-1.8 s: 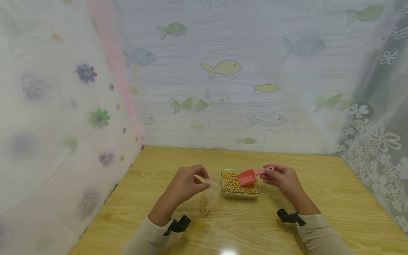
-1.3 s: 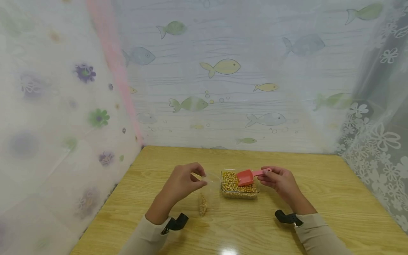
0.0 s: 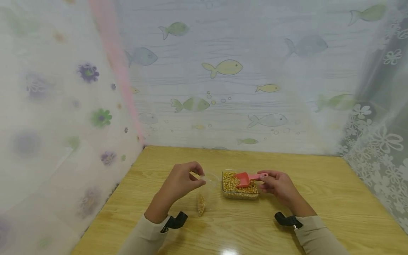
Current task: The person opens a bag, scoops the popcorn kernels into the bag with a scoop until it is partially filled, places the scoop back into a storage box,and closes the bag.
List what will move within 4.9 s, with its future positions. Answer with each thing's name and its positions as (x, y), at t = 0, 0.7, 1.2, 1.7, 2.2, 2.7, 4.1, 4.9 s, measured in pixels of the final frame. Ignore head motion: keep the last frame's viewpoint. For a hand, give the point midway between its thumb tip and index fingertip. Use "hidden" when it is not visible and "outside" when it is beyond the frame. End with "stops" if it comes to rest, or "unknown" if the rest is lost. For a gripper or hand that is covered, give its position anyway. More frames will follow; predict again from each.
pink plastic scoop: (247, 179) (247, 179) (248, 179) (249, 178) (253, 177) (252, 176) (246, 172) (234, 178)
left hand: (203, 180) (203, 180) (204, 181) (206, 183) (206, 182) (206, 182) (211, 185) (212, 186)
right hand: (257, 174) (257, 174) (260, 173) (262, 172) (266, 167) (267, 167) (260, 164) (250, 168)

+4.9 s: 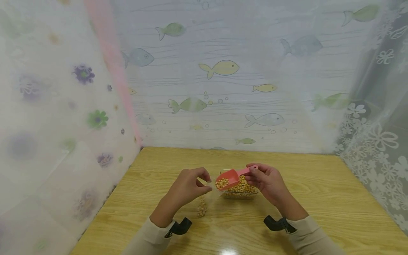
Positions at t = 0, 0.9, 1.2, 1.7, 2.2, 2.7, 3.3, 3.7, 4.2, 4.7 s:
pink plastic scoop: (232, 178) (228, 180) (227, 181) (227, 178) (231, 176) (240, 173) (244, 177) (245, 179) (252, 178) (252, 178)
right hand: (247, 168) (240, 170) (238, 171) (239, 171) (244, 168) (253, 164) (253, 171) (256, 177) (263, 175) (262, 177)

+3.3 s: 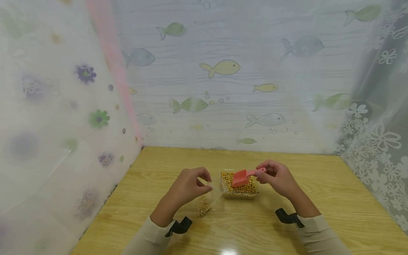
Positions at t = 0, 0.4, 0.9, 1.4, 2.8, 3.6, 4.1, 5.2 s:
pink plastic scoop: (245, 177) (246, 179) (254, 178) (253, 178) (247, 179) stops
clear plastic bag with kernels: (210, 198) (210, 198) (209, 198) (210, 198) (208, 197) (201, 192) (204, 197) (204, 196)
left hand: (210, 186) (210, 186) (209, 186) (210, 186) (206, 184) (197, 180) (204, 184) (205, 184)
right hand: (255, 171) (257, 177) (265, 175) (263, 177) (257, 178) stops

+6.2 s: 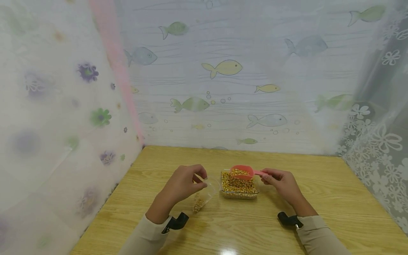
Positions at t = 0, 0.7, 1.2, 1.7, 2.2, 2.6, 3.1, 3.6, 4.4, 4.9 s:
pink plastic scoop: (247, 173) (241, 172) (233, 176) (228, 178) (224, 179) (222, 180) (220, 179) (220, 177) (233, 171) (252, 177)
right hand: (260, 173) (255, 172) (247, 174) (242, 173) (236, 172) (233, 172) (230, 171) (227, 170) (246, 167) (264, 173)

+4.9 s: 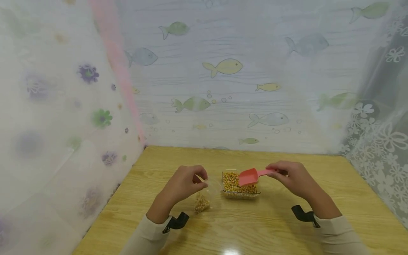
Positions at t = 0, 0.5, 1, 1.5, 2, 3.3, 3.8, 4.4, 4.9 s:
right hand: (265, 172) (270, 174) (265, 176) (262, 178) (259, 178) (262, 176) (263, 175) (266, 172) (264, 170)

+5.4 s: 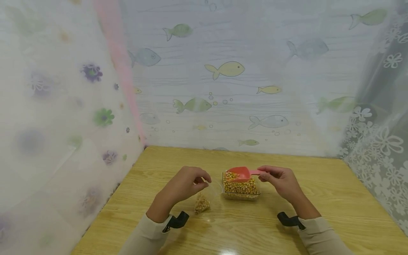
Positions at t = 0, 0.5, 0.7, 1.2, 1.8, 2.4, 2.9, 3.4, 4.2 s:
pink plastic scoop: (243, 174) (235, 176) (232, 178) (227, 181) (224, 182) (222, 180) (223, 178) (225, 178) (233, 175)
right hand: (258, 171) (251, 173) (248, 174) (241, 175) (237, 176) (233, 176) (234, 175) (237, 175) (247, 172)

